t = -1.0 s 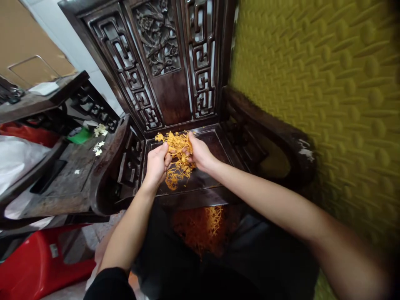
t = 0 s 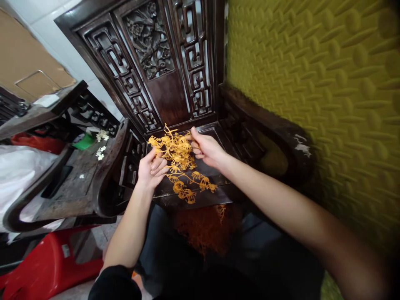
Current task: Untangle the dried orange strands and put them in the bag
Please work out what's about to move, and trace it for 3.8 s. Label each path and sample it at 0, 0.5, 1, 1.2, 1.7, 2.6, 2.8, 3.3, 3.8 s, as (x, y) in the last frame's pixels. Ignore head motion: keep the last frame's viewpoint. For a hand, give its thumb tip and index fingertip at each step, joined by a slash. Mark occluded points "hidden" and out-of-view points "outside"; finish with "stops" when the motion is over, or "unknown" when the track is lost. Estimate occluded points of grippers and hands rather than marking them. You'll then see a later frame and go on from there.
orange branching sprig: (177, 165) (189, 161) (173, 170) (167, 168) (163, 169) (184, 175) (190, 176) (181, 174) (177, 165)
left hand: (156, 148)/(159, 157) (179, 152)/(177, 168) (157, 158)/(156, 171) (154, 158)/(155, 171) (148, 156)/(144, 173) (187, 164)/(185, 179) (190, 163)/(183, 180) (174, 158)/(178, 172) (164, 150)/(174, 157)
right hand: (191, 128)/(185, 136) (200, 121)/(197, 133) (184, 139)/(180, 140) (174, 147)/(175, 165) (199, 151)/(199, 157) (182, 158)/(188, 162) (187, 142)/(199, 155) (206, 130)/(202, 129) (220, 112)/(205, 130)

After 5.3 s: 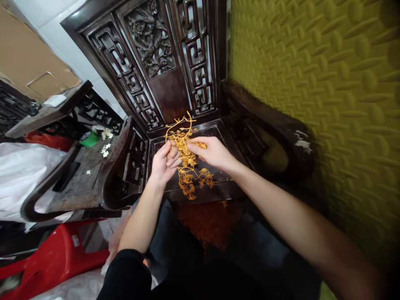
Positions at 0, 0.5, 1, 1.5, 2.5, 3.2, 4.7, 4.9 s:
orange branching sprig: (186, 157) (167, 162) (165, 153) (167, 154) (168, 142) (156, 146) (186, 152) (183, 159)
handful of orange florets: (202, 146) (208, 138) (227, 133) (194, 173) (203, 143) (186, 158) (195, 158) (191, 156)
left hand: (171, 140)/(173, 145) (153, 145)/(152, 148) (150, 146)/(149, 147) (150, 144)/(149, 146) (151, 144)/(149, 145) (146, 144)/(145, 145) (182, 153)/(185, 155) (183, 153)/(181, 154)
right hand: (186, 145)/(186, 147) (195, 140)/(193, 137) (218, 116)/(219, 122) (182, 184)/(190, 179) (193, 135)/(194, 143) (173, 163)/(169, 154) (189, 157)/(190, 160) (186, 158)/(186, 155)

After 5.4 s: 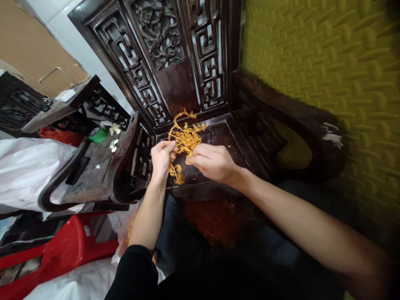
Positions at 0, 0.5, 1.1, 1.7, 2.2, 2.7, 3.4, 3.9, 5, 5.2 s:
orange branching sprig: (180, 143) (176, 145) (160, 142) (162, 144) (155, 144) (159, 142) (173, 139) (156, 136) (148, 136) (150, 140)
handful of orange florets: (200, 156) (198, 159) (212, 156) (199, 166) (208, 163) (197, 171) (198, 170) (198, 195) (195, 191) (204, 165)
left hand: (176, 141)/(173, 146) (168, 135)/(168, 143) (150, 140)/(148, 144) (156, 138)/(157, 145) (148, 139)/(150, 145) (151, 138)/(154, 146) (164, 139)/(165, 146) (147, 140)/(149, 144) (139, 141)/(143, 144) (149, 141)/(151, 146)
right hand: (190, 163)/(189, 163) (184, 160)/(185, 156) (195, 151)/(197, 154) (183, 160)/(185, 165) (197, 157)/(197, 156) (181, 170)/(187, 176) (185, 162)/(192, 171) (184, 187)/(185, 193) (188, 187)/(191, 192) (197, 169)/(193, 168)

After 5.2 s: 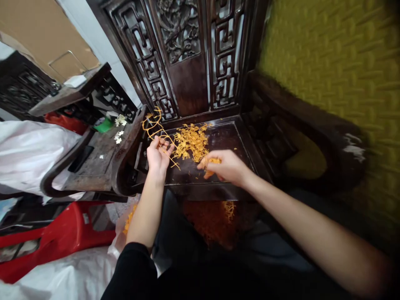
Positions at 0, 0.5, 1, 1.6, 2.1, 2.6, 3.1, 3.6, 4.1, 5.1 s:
orange branching sprig: (159, 135) (182, 137) (192, 133) (174, 129) (191, 146) (177, 144) (179, 136) (164, 133) (188, 134) hidden
handful of orange florets: (212, 166) (218, 160) (213, 157) (220, 168) (209, 158) (204, 172) (206, 169) (203, 180) (213, 150) (221, 157)
left hand: (158, 136)/(159, 141) (184, 143)/(178, 144) (213, 164)/(196, 147) (184, 141)/(171, 133) (201, 145)/(194, 142) (185, 140)/(173, 140) (197, 146)/(180, 142) (177, 135)/(166, 138) (206, 147)/(199, 150) (214, 209)/(200, 181)
right hand: (205, 168)/(200, 168) (206, 161)/(202, 147) (206, 164)/(202, 162) (208, 164)/(201, 155) (197, 157)/(199, 161) (195, 167)/(201, 179) (199, 162)/(197, 165) (193, 168)/(195, 176) (205, 144)/(205, 137) (219, 139)/(214, 149)

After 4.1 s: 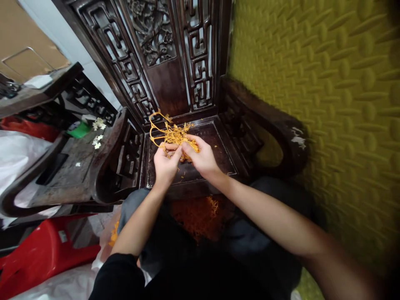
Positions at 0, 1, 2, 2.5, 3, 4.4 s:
handful of orange florets: (191, 148) (197, 153) (118, 235) hidden hidden hidden
orange branching sprig: (179, 141) (179, 141) (179, 141) (179, 141) (179, 141) (185, 147)
left hand: (184, 145)/(178, 148) (194, 202)/(180, 178) (117, 228)/(116, 225) (136, 223)/(122, 220) (121, 227)/(122, 221) (190, 171)/(189, 159)
right hand: (182, 142)/(184, 136) (194, 137)/(191, 147) (175, 163)/(149, 180) (177, 160)/(159, 172) (188, 158)/(188, 150) (191, 158)/(192, 155)

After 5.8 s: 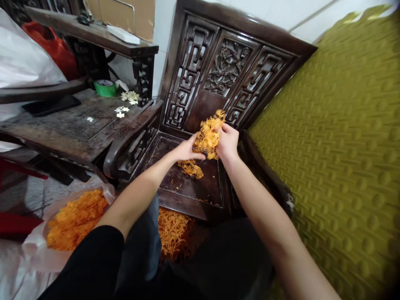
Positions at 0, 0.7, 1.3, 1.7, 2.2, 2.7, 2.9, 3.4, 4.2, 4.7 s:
orange branching sprig: (209, 136) (219, 149) (219, 171) (216, 179) (200, 170) (200, 169) (202, 170) (201, 174) (194, 172) (206, 165)
handful of orange florets: hidden hidden hidden hidden (227, 155) (235, 159) (232, 159) (237, 157) (247, 154) (219, 160)
left hand: (204, 150)/(201, 134) (214, 146)/(213, 147) (215, 164)/(217, 171) (225, 167)/(221, 174) (208, 159)/(205, 167) (205, 160)/(201, 168) (206, 160)/(199, 169) (206, 170)/(199, 176) (202, 158)/(197, 163) (211, 157)/(203, 157)
right hand: (214, 121)/(211, 122) (221, 148)/(217, 150) (220, 141)/(228, 133) (226, 133)/(223, 145) (231, 141)/(229, 151) (236, 144)/(237, 153) (232, 146)/(232, 151) (234, 140)/(231, 151) (256, 139)/(247, 148) (215, 152)/(216, 158)

